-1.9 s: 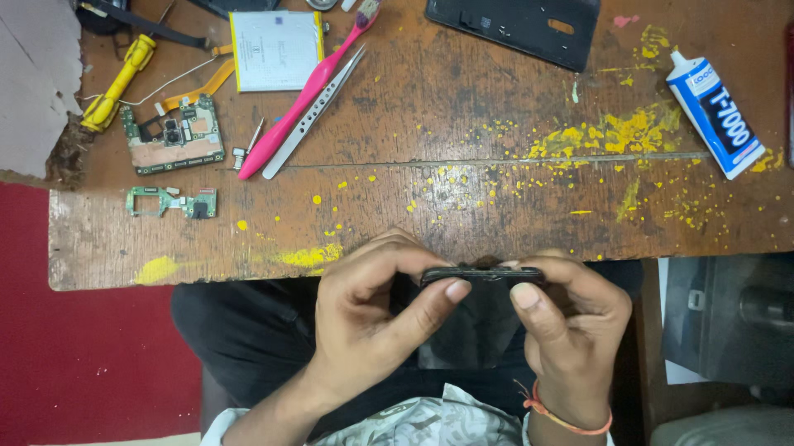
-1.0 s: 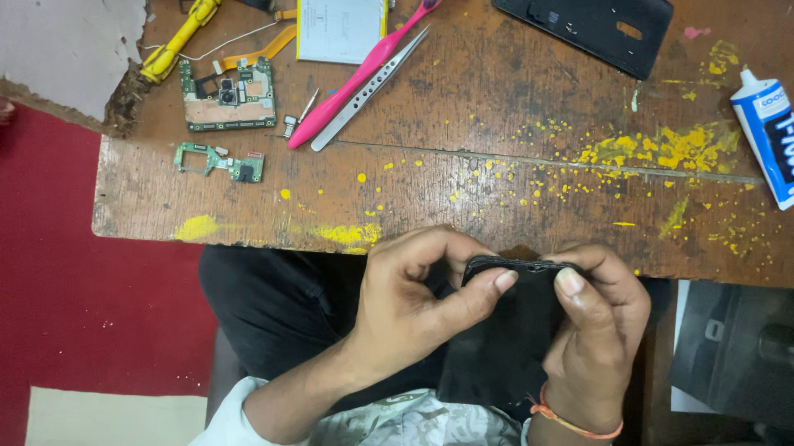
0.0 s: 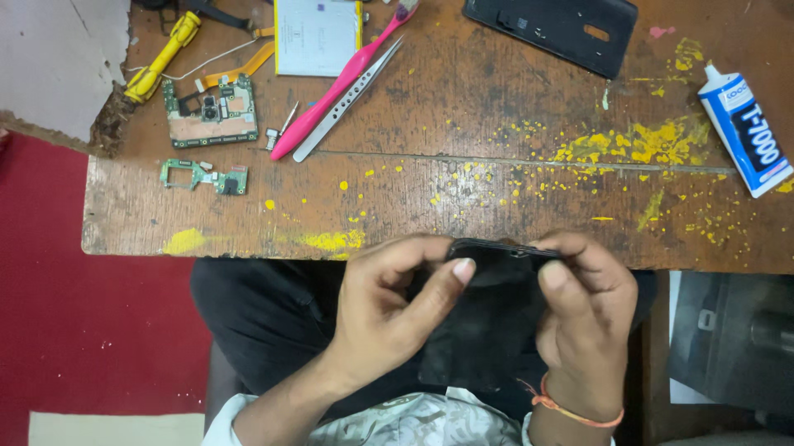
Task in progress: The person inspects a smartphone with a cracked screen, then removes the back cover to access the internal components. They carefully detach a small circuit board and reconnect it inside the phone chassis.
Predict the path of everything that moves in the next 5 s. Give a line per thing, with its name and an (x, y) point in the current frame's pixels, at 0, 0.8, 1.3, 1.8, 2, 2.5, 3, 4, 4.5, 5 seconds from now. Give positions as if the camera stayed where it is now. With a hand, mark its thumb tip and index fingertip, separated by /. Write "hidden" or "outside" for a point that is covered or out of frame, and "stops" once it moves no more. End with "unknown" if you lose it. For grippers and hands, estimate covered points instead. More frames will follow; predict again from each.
smartphone with cracked black screen: (488, 310) (502, 270) (517, 258) (516, 227) (536, 216) (544, 210) (542, 188) (541, 183) (548, 178) (552, 181)
left hand: (464, 272)/(464, 268) (459, 277)/(450, 216) (475, 275)/(463, 282) (444, 253)/(456, 235) (462, 286)/(456, 265) (465, 282)/(451, 293) (458, 264)/(459, 270) (490, 289)/(485, 301) (515, 319)/(501, 319) (506, 309)/(503, 332)
right hand: (552, 265)/(543, 240) (561, 269)/(553, 262) (575, 263)/(559, 244) (551, 281)/(551, 270) (569, 267)/(566, 266) (566, 270)/(550, 254) (555, 282)/(543, 279) (551, 267)/(542, 280) (548, 272)/(542, 274) (593, 282)/(530, 264)

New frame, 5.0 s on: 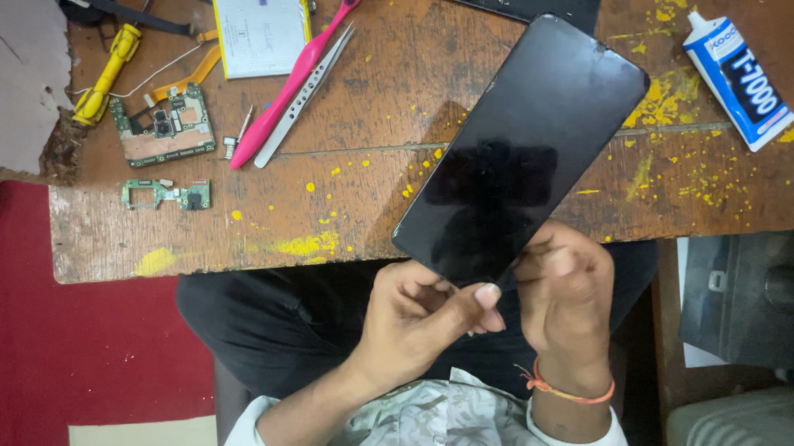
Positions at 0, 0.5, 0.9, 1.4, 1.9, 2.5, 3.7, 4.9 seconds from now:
smartphone with cracked black screen: (521, 152) (542, 163) (547, 175) (542, 181) (533, 191) (530, 207) (557, 218) (551, 240)
left hand: (486, 293)/(487, 317) (477, 311)/(486, 315) (475, 313)/(485, 316) (469, 315)/(481, 317) (479, 323)/(484, 323) (475, 325)/(482, 321) (468, 323)/(440, 290) (446, 303)/(432, 288)
right hand: (568, 259)/(507, 244) (556, 299)/(547, 230) (520, 261)/(534, 235) (543, 244)/(537, 254) (568, 243)/(570, 286) (589, 248)/(562, 212) (632, 219)/(613, 184) (616, 239)/(604, 204)

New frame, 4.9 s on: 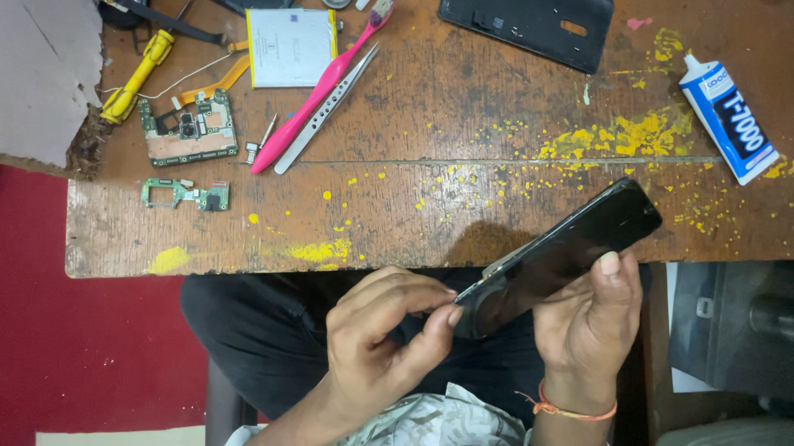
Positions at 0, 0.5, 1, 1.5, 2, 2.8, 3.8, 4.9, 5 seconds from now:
smartphone with cracked black screen: (555, 259) (550, 267) (560, 287) (536, 289) (537, 296) (490, 290) (503, 259) (467, 245) (467, 245)
left hand: (456, 313)/(444, 297) (486, 309)/(469, 283) (495, 337)/(466, 286) (490, 322)/(473, 286) (487, 328)/(475, 291) (443, 309)/(440, 298) (437, 299)/(433, 290) (418, 273)/(429, 273) (416, 273)/(427, 269)
right hand: (612, 262)/(601, 230) (602, 279)/(582, 258) (592, 295)/(567, 284) (566, 300)/(551, 279) (551, 298)/(553, 278) (553, 284)/(531, 256) (572, 252)/(552, 230) (483, 311)/(494, 257) (489, 307)/(496, 257)

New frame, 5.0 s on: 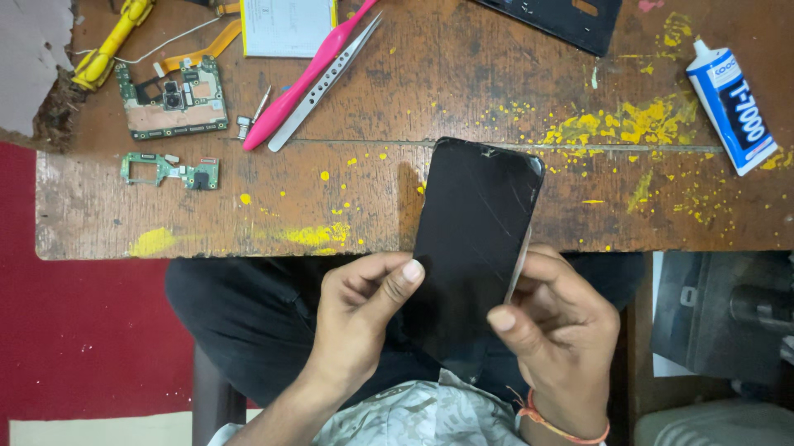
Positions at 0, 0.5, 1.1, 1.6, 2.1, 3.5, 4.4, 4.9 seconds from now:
smartphone with cracked black screen: (469, 245) (464, 270) (451, 355) (435, 345) (475, 341) (464, 128) (464, 109) (457, 109)
left hand: (414, 273)/(424, 267) (401, 296)/(409, 280) (390, 368)/(383, 356) (379, 371)/(370, 360) (414, 362)/(401, 354) (440, 202)/(445, 162) (356, 184)/(365, 128) (342, 185)/(361, 129)
right hand: (496, 313)/(501, 259) (504, 298)/(513, 304) (573, 326)/(547, 314) (553, 291)/(535, 288) (592, 297)/(568, 285) (525, 188)/(547, 128) (475, 183)/(457, 133) (487, 173)/(464, 140)

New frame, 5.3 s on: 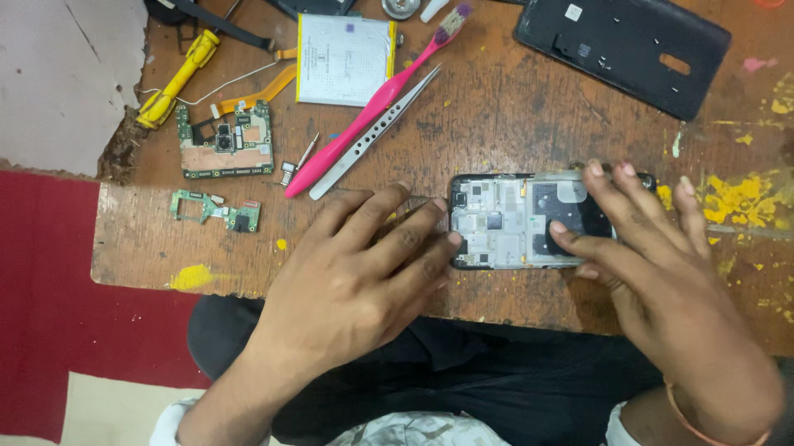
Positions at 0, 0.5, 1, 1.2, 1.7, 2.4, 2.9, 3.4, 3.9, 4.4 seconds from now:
smartphone with cracked black screen: (553, 221) (558, 215) (549, 218) (549, 218) (563, 228) (580, 233) (573, 234) stops
small narrow green circuit board: (215, 211) (215, 211) (215, 211) (235, 214) (235, 229) (496, 258) (493, 257) (491, 260) (493, 212) (498, 253)
left hand: (436, 289)/(450, 237) (448, 313)/(450, 258) (179, 257)/(143, 218) (192, 233)/(177, 201) (207, 252)/(178, 252) (479, 233)/(498, 204) (466, 231)/(487, 204) (468, 255)/(497, 212) (476, 266)/(485, 238) (526, 325)/(553, 295)
right hand: (592, 264)/(561, 239) (602, 269)/(572, 228) (569, 289)/(573, 260) (552, 284)/(563, 261) (561, 289)/(567, 267) (519, 303)/(533, 267) (512, 298)/(528, 272) (513, 293)/(525, 265) (515, 287)/(532, 256) (523, 291)/(535, 261)

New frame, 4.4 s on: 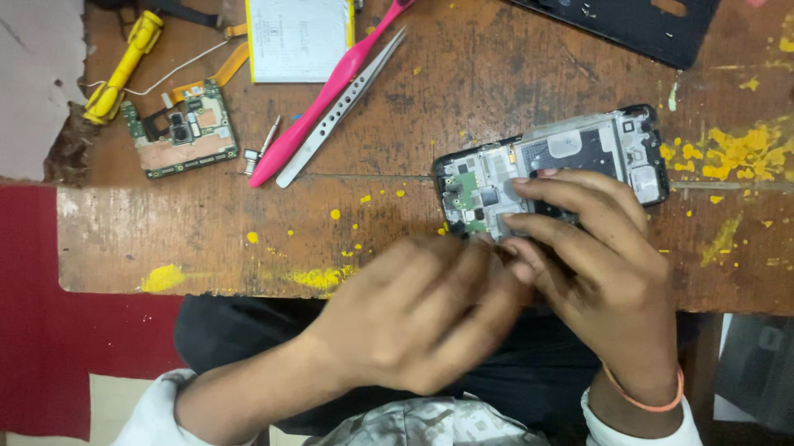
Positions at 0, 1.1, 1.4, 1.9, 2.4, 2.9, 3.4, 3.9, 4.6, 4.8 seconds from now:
small narrow green circuit board: (469, 208) (472, 205) (471, 207) (471, 206) (471, 209) (468, 224) (465, 240) (461, 238) (481, 259) (496, 255)
left hand: (501, 287)/(521, 257) (472, 268)/(458, 138) (472, 268)/(462, 138) (465, 268)/(449, 147) (457, 269)/(455, 159) (463, 271)/(468, 198) (431, 253)/(429, 190) (422, 254)/(428, 205) (422, 264)/(434, 241) (446, 318)/(444, 240)
right hand: (504, 246)/(514, 212) (497, 257)/(511, 220) (496, 256)/(511, 220) (494, 258)/(509, 220) (482, 254)/(490, 202) (480, 242)/(490, 211) (472, 252)/(482, 230) (469, 259)/(484, 226) (491, 247)/(514, 254) (502, 245)/(525, 262)

